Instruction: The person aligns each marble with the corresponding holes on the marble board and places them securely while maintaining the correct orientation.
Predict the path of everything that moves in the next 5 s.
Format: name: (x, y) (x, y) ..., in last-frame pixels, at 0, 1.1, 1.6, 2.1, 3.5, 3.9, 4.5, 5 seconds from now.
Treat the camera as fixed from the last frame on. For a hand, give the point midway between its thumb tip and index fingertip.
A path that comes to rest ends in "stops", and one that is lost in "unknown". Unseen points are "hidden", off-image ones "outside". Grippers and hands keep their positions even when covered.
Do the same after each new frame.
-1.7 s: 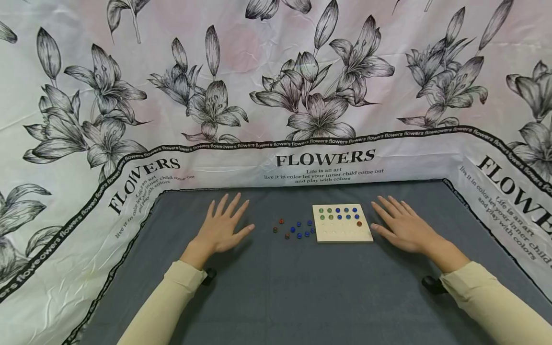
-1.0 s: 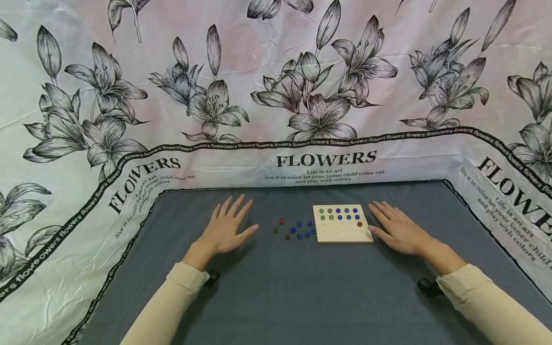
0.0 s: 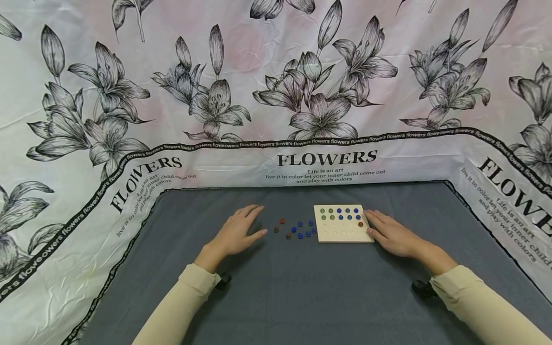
reddish-brown glass marble: (276, 230) (276, 230) (276, 230) (277, 229) (285, 225) (297, 225) (314, 226) (326, 227)
left hand: (270, 218) (279, 221) (282, 227) (283, 229) (291, 225) (303, 224) (320, 226) (332, 228)

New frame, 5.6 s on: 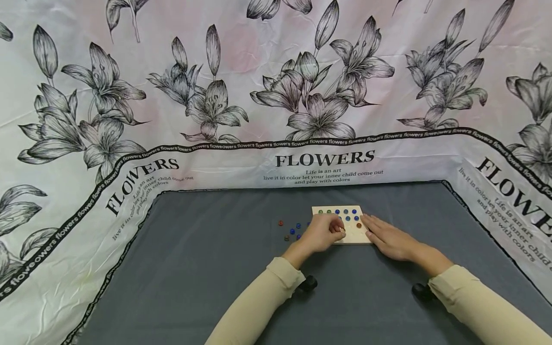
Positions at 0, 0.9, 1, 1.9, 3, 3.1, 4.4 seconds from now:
reddish-brown glass marble: (342, 230) (359, 231) stops
left hand: (348, 231) (363, 230) (364, 230) (361, 230) (322, 221) (316, 219) (285, 219)

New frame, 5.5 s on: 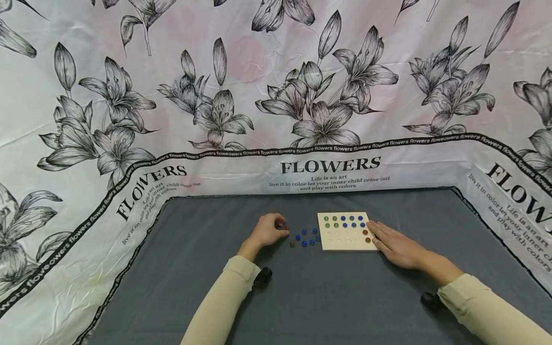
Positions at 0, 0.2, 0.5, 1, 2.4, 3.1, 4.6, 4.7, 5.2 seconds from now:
reddish-brown glass marble: (286, 228) (287, 229) (287, 228) (287, 228) (287, 229) (296, 227) (316, 227) (318, 226) (324, 228)
left hand: (292, 226) (292, 227) (292, 229) (292, 229) (292, 230) (302, 228) (323, 228) (324, 228) (330, 229)

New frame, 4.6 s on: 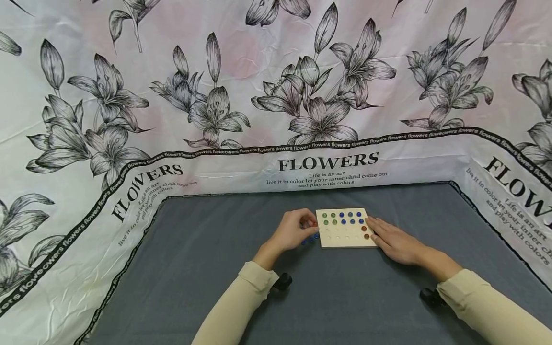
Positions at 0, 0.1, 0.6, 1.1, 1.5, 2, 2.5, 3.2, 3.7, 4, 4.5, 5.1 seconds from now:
reddish-brown glass marble: (315, 224) (317, 223) (322, 224) (331, 225) (337, 225) (346, 228) (351, 229) stops
left hand: (321, 225) (323, 225) (329, 226) (337, 226) (343, 226) (351, 228) (356, 230) (358, 229) (359, 227) (357, 230) (343, 234) (312, 236)

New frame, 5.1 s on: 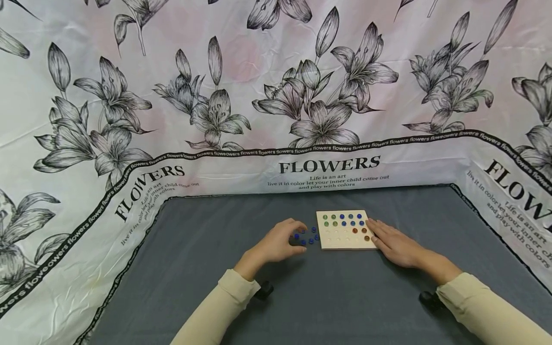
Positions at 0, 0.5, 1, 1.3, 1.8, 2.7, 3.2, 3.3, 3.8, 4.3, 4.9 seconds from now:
reddish-brown glass marble: (291, 244) (291, 244) (291, 244) (291, 244) (290, 242) (290, 243) (289, 243) (289, 242) (288, 242) (293, 240) (306, 237)
left hand: (311, 238) (300, 242) (298, 244) (298, 243) (297, 242) (297, 243) (296, 244) (295, 244) (295, 243) (299, 241) (313, 238)

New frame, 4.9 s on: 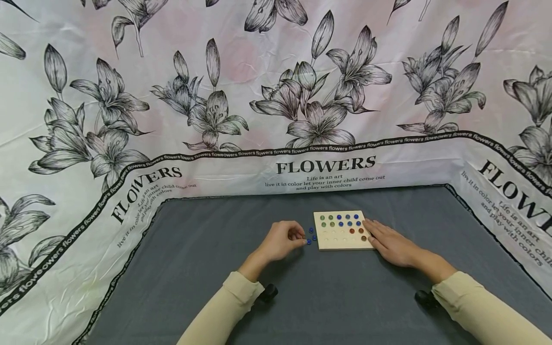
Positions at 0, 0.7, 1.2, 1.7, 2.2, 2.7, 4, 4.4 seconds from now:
reddish-brown glass marble: (304, 238) (322, 234) (333, 233) (342, 237) (350, 238) stops
left hand: (310, 238) (329, 235) (338, 235) (348, 238) (355, 239) (357, 237) (360, 236) (351, 235)

